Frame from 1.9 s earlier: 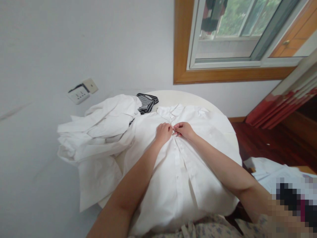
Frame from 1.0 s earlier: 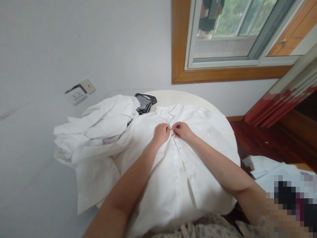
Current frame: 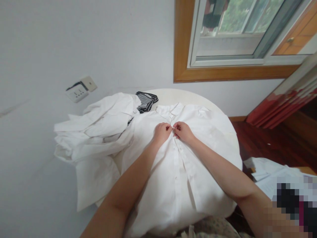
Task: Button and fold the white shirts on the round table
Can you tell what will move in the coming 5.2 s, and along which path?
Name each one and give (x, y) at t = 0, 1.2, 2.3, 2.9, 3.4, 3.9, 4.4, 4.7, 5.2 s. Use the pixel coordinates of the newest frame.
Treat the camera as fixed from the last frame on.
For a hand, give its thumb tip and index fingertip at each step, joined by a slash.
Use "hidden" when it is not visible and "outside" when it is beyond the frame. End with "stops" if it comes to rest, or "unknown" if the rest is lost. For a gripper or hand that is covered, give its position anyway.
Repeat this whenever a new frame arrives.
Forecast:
white button-up shirt: (179, 160) (179, 161) (179, 160) (178, 153) (178, 151) (178, 151) (178, 152) (178, 151) (175, 144)
left hand: (170, 128)/(170, 131) (170, 127)/(170, 129) (167, 127)/(168, 122) (167, 124)/(167, 117) (167, 122)/(168, 116) (167, 123)/(169, 116) (166, 120)/(169, 117) (169, 129)/(168, 123) (168, 128)/(169, 121)
right hand: (174, 130)/(173, 129) (174, 126)/(173, 128) (181, 124)/(179, 124) (173, 125)/(174, 118) (171, 124)/(171, 118) (172, 124)/(170, 118) (179, 127)/(177, 122) (176, 127)/(176, 120) (175, 123)/(175, 117)

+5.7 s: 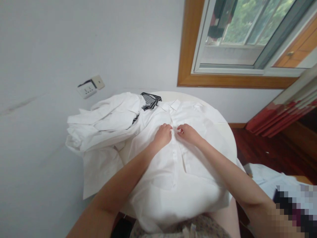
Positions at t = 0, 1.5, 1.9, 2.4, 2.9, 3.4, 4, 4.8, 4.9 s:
left hand: (169, 131)/(172, 130) (173, 135)/(173, 134) stops
right hand: (179, 132)/(177, 130) (177, 133)/(177, 135) (176, 135)/(177, 135) (177, 131)/(177, 132) (176, 134)/(177, 134) stops

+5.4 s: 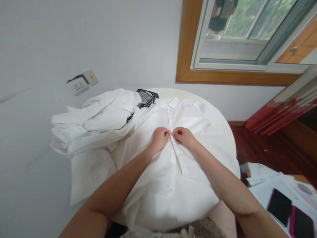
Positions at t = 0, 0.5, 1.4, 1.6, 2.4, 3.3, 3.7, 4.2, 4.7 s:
white button-up shirt: (174, 145) (174, 145) (174, 145) (173, 145) (173, 138) (175, 143) stops
left hand: (169, 132)/(170, 135) (169, 131)/(169, 135) (169, 134)/(169, 135) (168, 132)/(168, 128) (168, 128)/(169, 122) (172, 148)/(171, 146) (172, 147)/(171, 147) (171, 132)/(168, 136) (172, 139)/(172, 142)
right hand: (172, 134)/(173, 135) (173, 130)/(172, 133) (173, 130)/(173, 135) (177, 128)/(176, 132) (175, 128)/(174, 121) (177, 150)/(179, 145) (181, 149)/(181, 147) (184, 126)/(181, 129) (176, 137)/(174, 137)

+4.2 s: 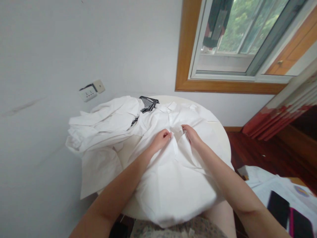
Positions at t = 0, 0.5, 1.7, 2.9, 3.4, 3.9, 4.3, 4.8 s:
left hand: (171, 133)/(169, 136) (173, 139)/(173, 142) stops
right hand: (183, 127)/(181, 130) (176, 137)/(175, 138) (177, 140)/(173, 140) (175, 139)/(173, 140) (174, 141)/(174, 141) (173, 138)/(175, 143) (174, 136)/(176, 142) (174, 134)/(175, 141)

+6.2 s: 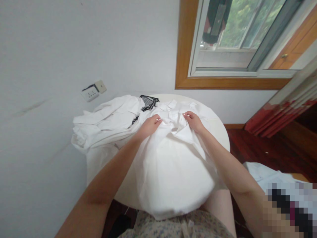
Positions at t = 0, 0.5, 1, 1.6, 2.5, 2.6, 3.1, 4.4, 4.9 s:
left hand: (162, 121)/(161, 123) (165, 124)/(162, 124) (166, 119)/(162, 120) (167, 120)/(168, 118) (170, 126)/(171, 127) (171, 127)/(170, 128) (172, 126)/(169, 130) (170, 126)/(170, 130) (160, 121)/(161, 124)
right hand: (184, 115)/(184, 118) (181, 120)/(180, 120) (172, 125)/(173, 133) (177, 117)/(178, 119) (170, 130)/(173, 132) (169, 130)/(170, 132) (169, 132)/(172, 133) (182, 122)/(182, 123) unknown

